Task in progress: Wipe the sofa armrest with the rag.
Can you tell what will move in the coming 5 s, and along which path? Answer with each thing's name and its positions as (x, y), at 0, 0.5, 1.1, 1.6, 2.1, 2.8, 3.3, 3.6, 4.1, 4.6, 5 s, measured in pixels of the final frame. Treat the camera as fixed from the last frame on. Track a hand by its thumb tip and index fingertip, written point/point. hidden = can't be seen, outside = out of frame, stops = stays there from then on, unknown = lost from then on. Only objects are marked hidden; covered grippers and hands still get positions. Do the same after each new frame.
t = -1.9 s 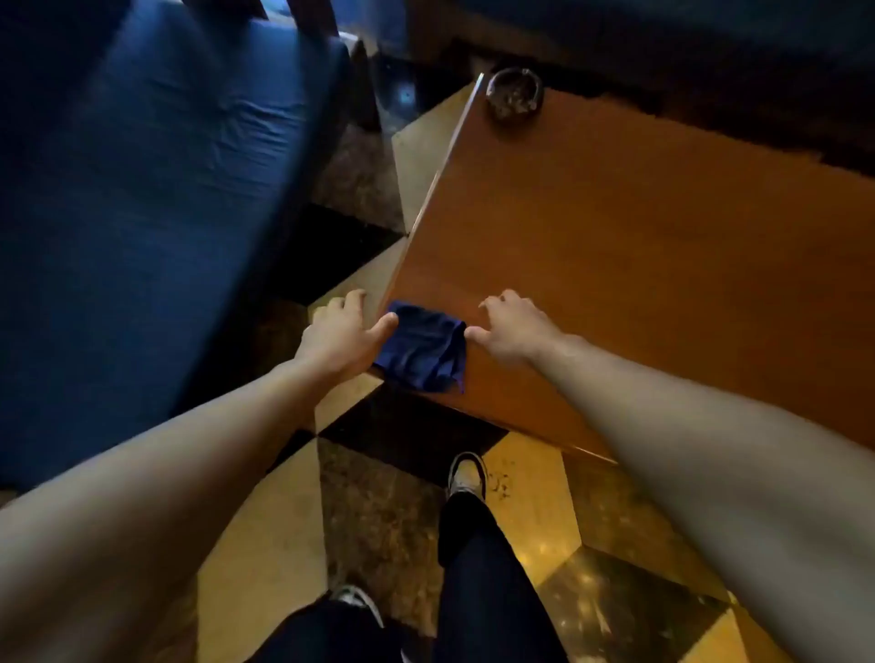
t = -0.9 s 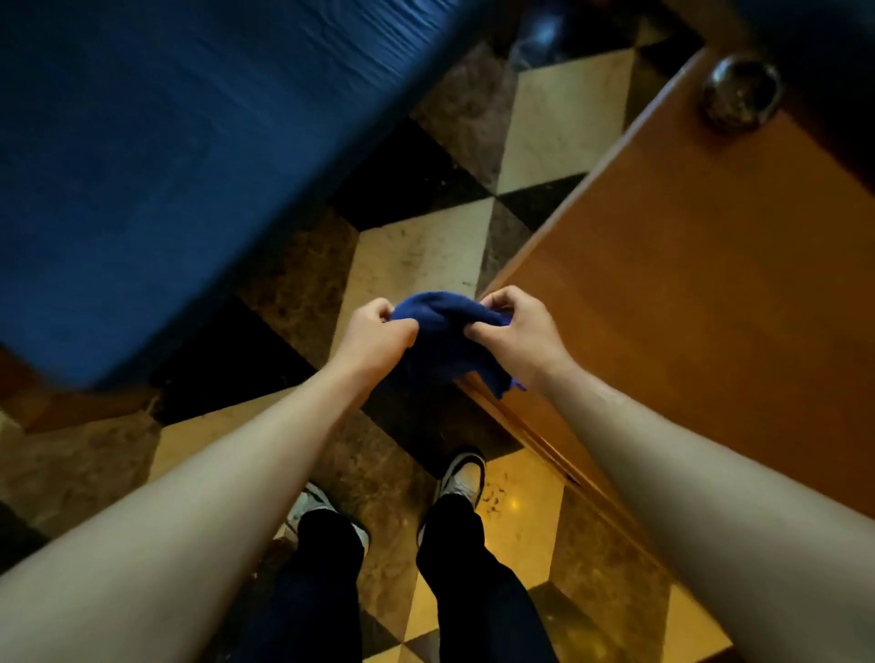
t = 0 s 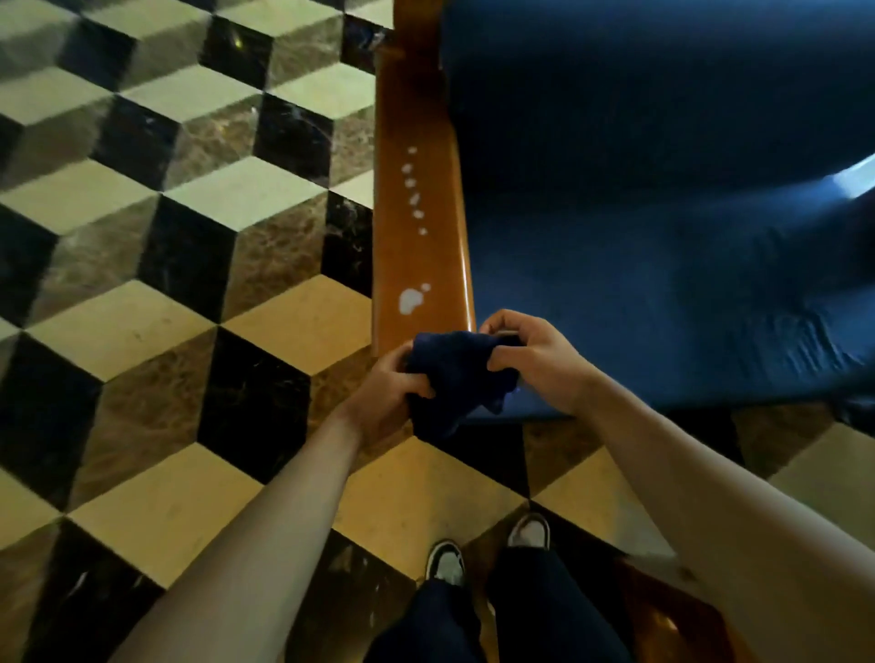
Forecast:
dark blue rag: (458, 376) (445, 327) (451, 288) (423, 333) (408, 286) (461, 238) (428, 209) (455, 194) (406, 238) (408, 237) (410, 215)
left hand: (432, 392)/(449, 351) (424, 316)/(414, 317) (378, 266)/(380, 283) (372, 251)/(386, 273) (358, 239)/(378, 264) (362, 222)/(380, 248) (374, 204)/(393, 226) (371, 183)/(389, 214) (367, 176)/(388, 204) (363, 182)/(384, 208) (366, 170)/(390, 193)
right hand: (488, 363)/(481, 347) (469, 300)/(480, 278) (447, 251)/(462, 272) (375, 342)/(414, 308) (372, 297)/(392, 250) (450, 212)/(449, 240) (375, 203)/(422, 183) (458, 171)/(467, 201) (365, 255)/(377, 210) (380, 257)/(390, 214) (382, 224)/(385, 176)

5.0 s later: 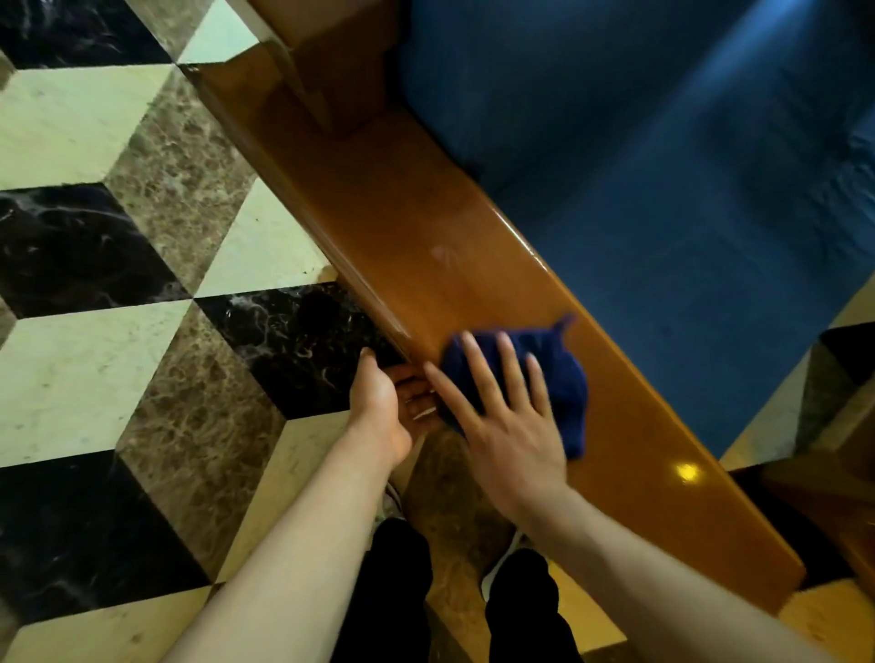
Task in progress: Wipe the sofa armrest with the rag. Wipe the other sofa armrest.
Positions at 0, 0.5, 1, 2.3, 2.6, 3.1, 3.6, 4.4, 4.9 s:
dark blue rag: (517, 388) (357, 174) (527, 246) (194, 1) outside outside outside outside outside
left hand: (360, 339)/(421, 347) (242, 192)/(289, 206) (280, 200)/(323, 220) (81, 19)/(161, 69) outside outside outside outside outside
right hand: (458, 413)/(427, 347) (293, 213)/(293, 146) (497, 187)/(505, 243) outside outside outside outside outside outside

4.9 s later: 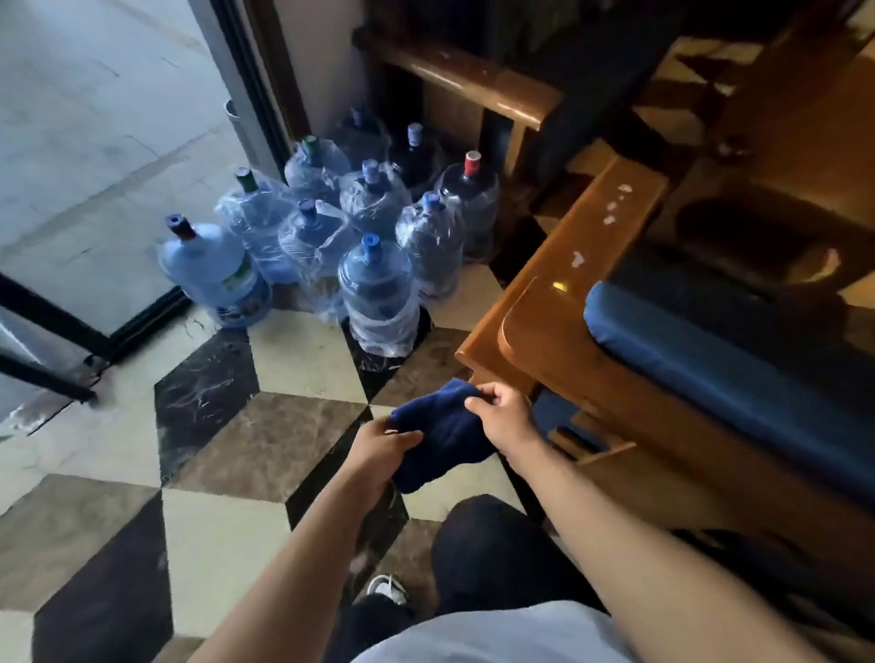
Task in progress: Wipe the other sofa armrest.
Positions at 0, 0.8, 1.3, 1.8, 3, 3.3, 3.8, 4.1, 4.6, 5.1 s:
dark blue rag: (442, 433) (484, 356) (503, 331) (530, 310) (581, 261) (606, 269) (590, 273) (587, 229) (586, 236) (670, 203)
left hand: (419, 439)/(419, 429) (467, 351)/(476, 335) (499, 305)/(502, 299) (510, 279)/(510, 286) (556, 230)/(560, 255) (573, 208)/(575, 233) (576, 204)/(577, 228) (578, 206)/(583, 230) (583, 197)/(587, 220) (599, 186)/(604, 201)
right hand: (467, 403)/(471, 397) (498, 387)/(515, 390) (484, 319)/(514, 311) (510, 293)/(550, 297) (542, 253)/(563, 239) (607, 245)/(626, 265) (567, 260)/(592, 268) (568, 222)/(577, 211) (565, 229)/(587, 227) (678, 188)/(673, 208)

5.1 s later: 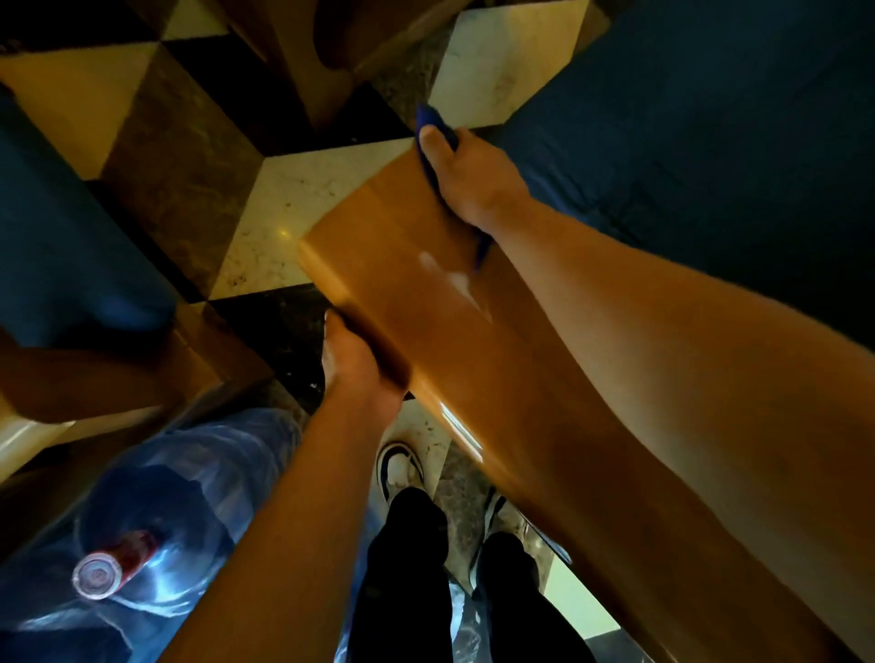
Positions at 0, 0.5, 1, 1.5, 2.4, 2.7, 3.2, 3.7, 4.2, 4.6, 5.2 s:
dark blue rag: (442, 157) (417, 183) (366, 208) (520, 412) (510, 295) (450, 174) (473, 388) outside outside (211, 594) outside
left hand: (337, 308)/(369, 295) (280, 302)/(351, 308) (258, 290)/(330, 286) (326, 378)/(394, 370) (332, 327)/(388, 321) (276, 302)/(344, 297) (390, 449)/(447, 417) outside (621, 647)/(588, 627) (146, 565)/(172, 529) outside
right hand: (428, 127)/(443, 149) (392, 250)/(377, 194) (318, 268)/(313, 218) (494, 470)/(460, 420) (429, 289)/(502, 206) (400, 115)/(426, 149) (456, 467)/(428, 413) outside outside (204, 565)/(196, 479) outside

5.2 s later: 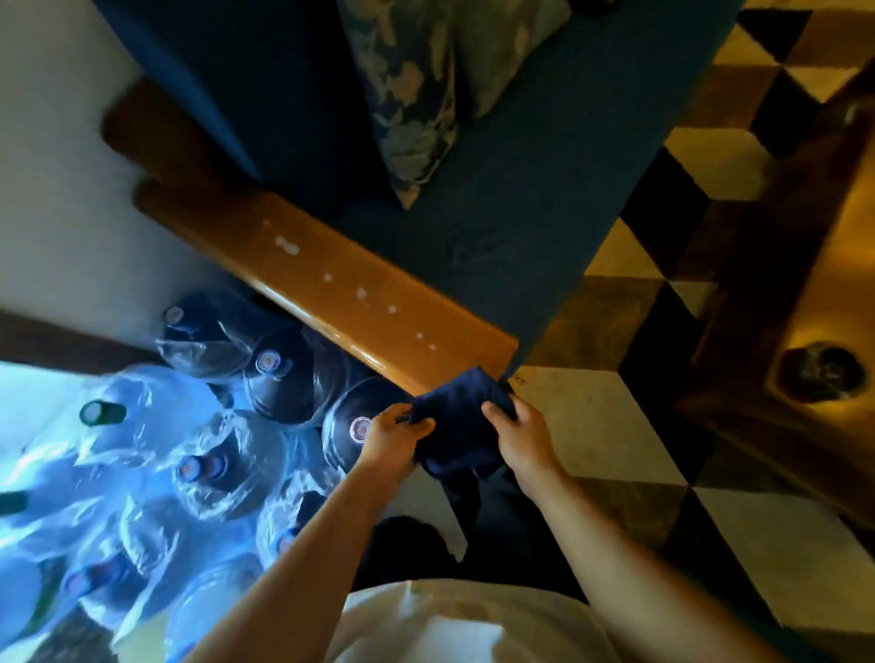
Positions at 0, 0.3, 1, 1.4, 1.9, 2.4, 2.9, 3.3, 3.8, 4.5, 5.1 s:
dark blue rag: (461, 424) (457, 382) (390, 360) (333, 333) (432, 328) (493, 345) (354, 296) (370, 310) (320, 233) (249, 222) (161, 225)
left hand: (433, 425)/(431, 414) (441, 420)/(438, 412) (365, 410)/(387, 403) (304, 376)/(347, 365) (365, 380)/(408, 376) (347, 377)/(391, 370) (296, 351)/(334, 338) (266, 352)/(302, 336) (248, 313)/(294, 311) (205, 292)/(258, 282) (195, 293)/(241, 273)
right hand: (482, 405)/(477, 399) (465, 379)/(466, 365) (363, 378)/(327, 345) (340, 360)/(311, 329) (414, 337)/(430, 293) (480, 349)/(483, 329) (338, 324)/(318, 287) (365, 336)/(335, 326) (288, 203)/(313, 212) (226, 221)/(239, 200) (155, 231)/(131, 204)

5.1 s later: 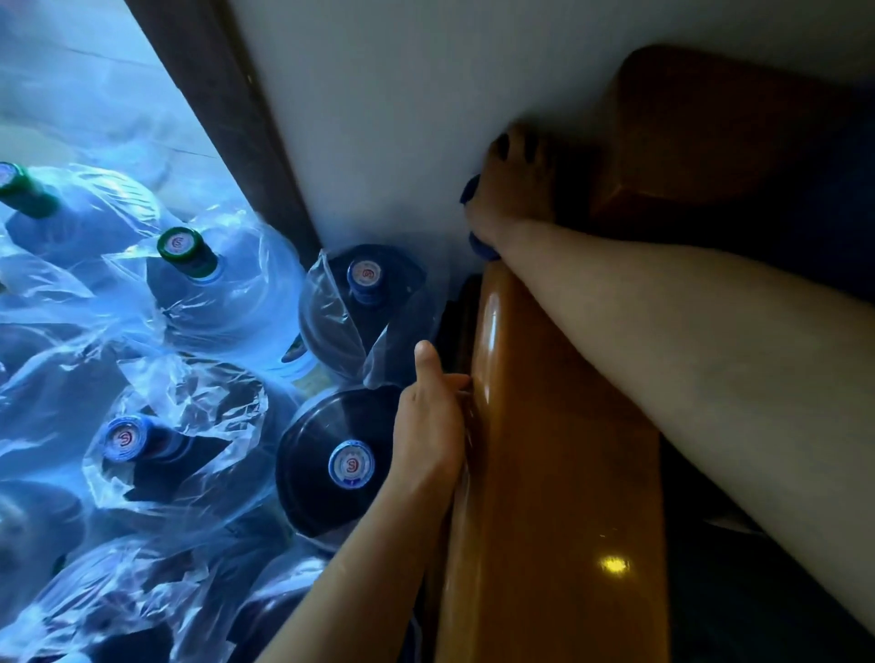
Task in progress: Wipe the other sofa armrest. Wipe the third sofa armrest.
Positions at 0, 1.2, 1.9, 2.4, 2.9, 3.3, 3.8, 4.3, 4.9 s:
dark blue rag: (495, 198) (576, 373) outside outside outside (602, 583) outside outside hidden
left hand: (416, 343)/(487, 385) (358, 600)/(431, 639) outside outside outside outside outside outside unknown
right hand: (482, 197)/(506, 147) (563, 379)/(583, 333) outside outside outside (592, 617)/(619, 538) outside unknown

